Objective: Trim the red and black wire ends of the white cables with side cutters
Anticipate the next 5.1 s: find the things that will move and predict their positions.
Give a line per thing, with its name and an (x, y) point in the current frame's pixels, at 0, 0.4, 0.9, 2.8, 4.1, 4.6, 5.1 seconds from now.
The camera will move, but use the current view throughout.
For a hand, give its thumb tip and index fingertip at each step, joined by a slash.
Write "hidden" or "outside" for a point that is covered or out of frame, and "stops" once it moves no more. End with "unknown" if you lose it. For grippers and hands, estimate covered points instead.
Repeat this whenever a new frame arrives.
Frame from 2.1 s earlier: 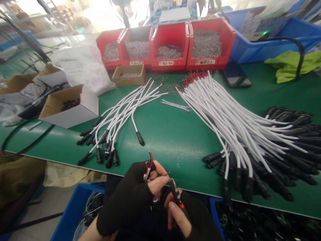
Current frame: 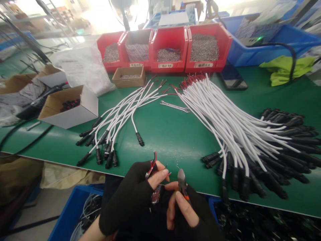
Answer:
side cutters with orange and black handles: (184, 187) (182, 193) (178, 201) hidden (129, 195) (136, 118) (142, 46)
white cable with red and black wire ends: (159, 181) (159, 185) (158, 192) (159, 188) (121, 206) (102, 173) (80, 134)
small bunch of white cables with red and black wire ends: (149, 173) (150, 176) (150, 183) (153, 178) (87, 202) (35, 211) (52, 211)
left hand: (169, 170)/(166, 182) (171, 176)/(166, 188) (171, 190)/(165, 205) (171, 185)/(171, 199) (100, 190)/(106, 217) (20, 191)/(53, 204) (35, 210)/(73, 207)
right hand: (175, 188)/(164, 190) (174, 194)/(160, 205) (171, 206)/(163, 204) unknown

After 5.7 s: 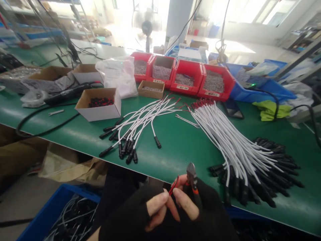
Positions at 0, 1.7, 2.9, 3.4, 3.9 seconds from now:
side cutters with orange and black handles: (193, 183) (195, 199) (189, 200) (190, 195) (194, 193)
small bunch of white cables with red and black wire ends: (165, 198) (177, 181) (176, 175) stops
left hand: (170, 190)/(150, 227) (196, 178)/(192, 192) (194, 177)/(190, 188) (193, 176)/(191, 185) (191, 176)/(186, 184)
right hand: (175, 184)/(176, 186) (189, 193)/(173, 197) (182, 199)/(176, 208) (183, 194)/(177, 207) (187, 190)/(183, 205)

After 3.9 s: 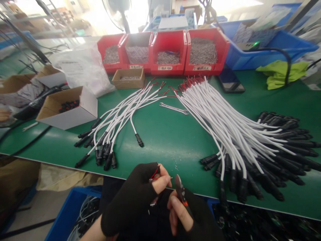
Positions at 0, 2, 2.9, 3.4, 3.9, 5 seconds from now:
side cutters with orange and black handles: (182, 193) (180, 201) hidden hidden (185, 193) (185, 177)
small bunch of white cables with red and black wire ends: (153, 181) (152, 188) (154, 186) (155, 184) (154, 185) (148, 192)
left hand: (170, 180)/(166, 190) (172, 186)/(171, 204) (171, 185)/(171, 201) (171, 182)/(171, 197) (170, 181)/(166, 195) (164, 182)/(158, 193)
right hand: (172, 193)/(169, 209) (169, 199)/(162, 211) unknown

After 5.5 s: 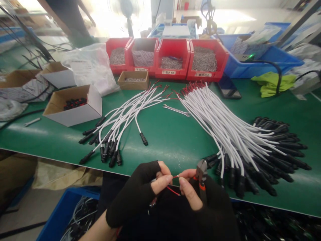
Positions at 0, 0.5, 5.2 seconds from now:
left hand: (175, 176)/(166, 187) (175, 176)/(167, 188) (178, 176)/(175, 186)

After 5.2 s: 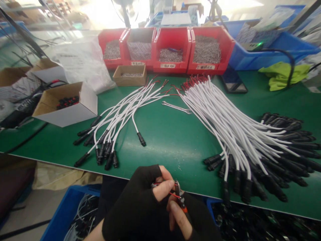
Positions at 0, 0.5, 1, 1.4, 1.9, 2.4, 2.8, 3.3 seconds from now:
side cutters with orange and black handles: hidden hidden (182, 194) (202, 196) (190, 212) (190, 230) (218, 210) hidden
small bunch of white cables with red and black wire ends: (156, 187) (157, 187) (157, 185) (157, 187) (153, 214) (144, 233) (132, 218) (143, 222)
left hand: (178, 184)/(174, 194) (175, 184)/(172, 195) (174, 179)/(172, 191) (172, 175)/(165, 192) (164, 203)/(158, 233) (152, 225)/outside (135, 219)/(148, 234) (149, 231)/outside

